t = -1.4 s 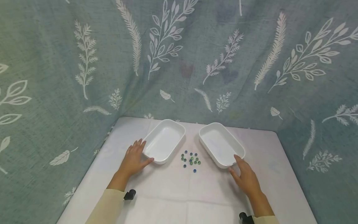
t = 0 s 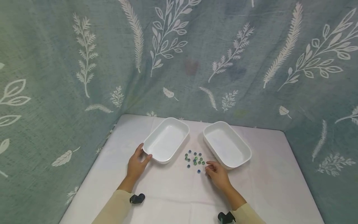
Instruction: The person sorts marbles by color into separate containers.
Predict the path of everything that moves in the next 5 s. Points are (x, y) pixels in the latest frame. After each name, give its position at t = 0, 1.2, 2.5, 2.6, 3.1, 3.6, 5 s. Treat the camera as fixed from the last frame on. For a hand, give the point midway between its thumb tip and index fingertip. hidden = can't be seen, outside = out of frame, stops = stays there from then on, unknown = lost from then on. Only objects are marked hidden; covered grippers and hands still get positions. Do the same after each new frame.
green glass marble: (203, 163) (204, 163) (204, 164) (204, 163) (200, 159) (194, 152) (181, 138)
right hand: (199, 165) (198, 161) (197, 161) (197, 161) (194, 154) (187, 147) (176, 137)

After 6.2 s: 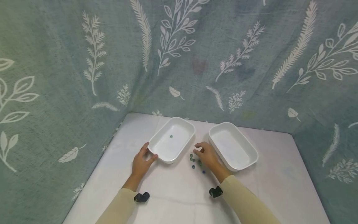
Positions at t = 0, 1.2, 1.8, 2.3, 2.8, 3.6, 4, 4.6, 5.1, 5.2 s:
green glass marble: (204, 163) (204, 163) (204, 164) (203, 163) (203, 162) (196, 153) (192, 148) (188, 144) (187, 141) (187, 140)
right hand: (188, 147) (198, 161) (197, 163) (197, 163) (197, 160) (188, 152) (185, 147) (182, 143) (181, 139) (181, 138)

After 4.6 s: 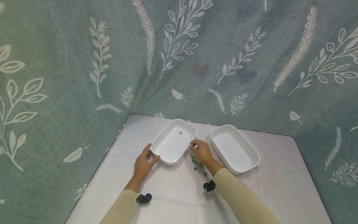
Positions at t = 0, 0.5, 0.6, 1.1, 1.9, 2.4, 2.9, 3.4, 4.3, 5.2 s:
green glass marble: (191, 145) (190, 142) (190, 141) (190, 137) (169, 161) stops
right hand: (184, 144) (183, 141) (183, 140) (184, 137) (186, 143) (197, 149) (200, 155) (201, 159) stops

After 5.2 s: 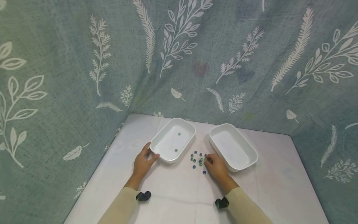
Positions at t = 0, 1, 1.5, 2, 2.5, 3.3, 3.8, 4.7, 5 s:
green glass marble: (205, 159) (198, 152) (195, 146) (194, 139) (193, 135) (187, 132) (172, 129) stops
right hand: (199, 159) (191, 150) (188, 145) (188, 139) (187, 136) (186, 133) (186, 135) (191, 146) (194, 152)

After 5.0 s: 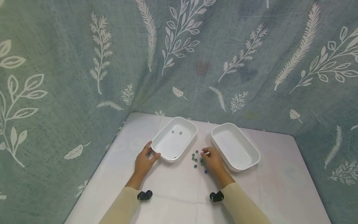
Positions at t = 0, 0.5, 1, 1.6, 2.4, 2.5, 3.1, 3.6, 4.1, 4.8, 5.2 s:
green glass marble: (202, 164) (202, 164) (202, 164) (202, 164) (204, 161) (204, 160) (202, 155) (201, 149) (198, 143) (196, 137) (195, 135)
right hand: (195, 152) (197, 158) (195, 162) (195, 163) (196, 160) (196, 160) (194, 155) (193, 149) (191, 143) (189, 136) (188, 135)

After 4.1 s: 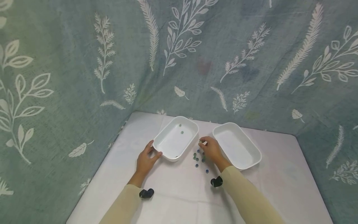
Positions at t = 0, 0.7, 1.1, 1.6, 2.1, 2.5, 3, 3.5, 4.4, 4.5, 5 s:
green glass marble: (200, 142) (197, 136) (196, 134) (194, 133) (183, 128) stops
right hand: (193, 142) (190, 135) (190, 134) (188, 133) (189, 133) (189, 136) (197, 145) (199, 153) (197, 156) stops

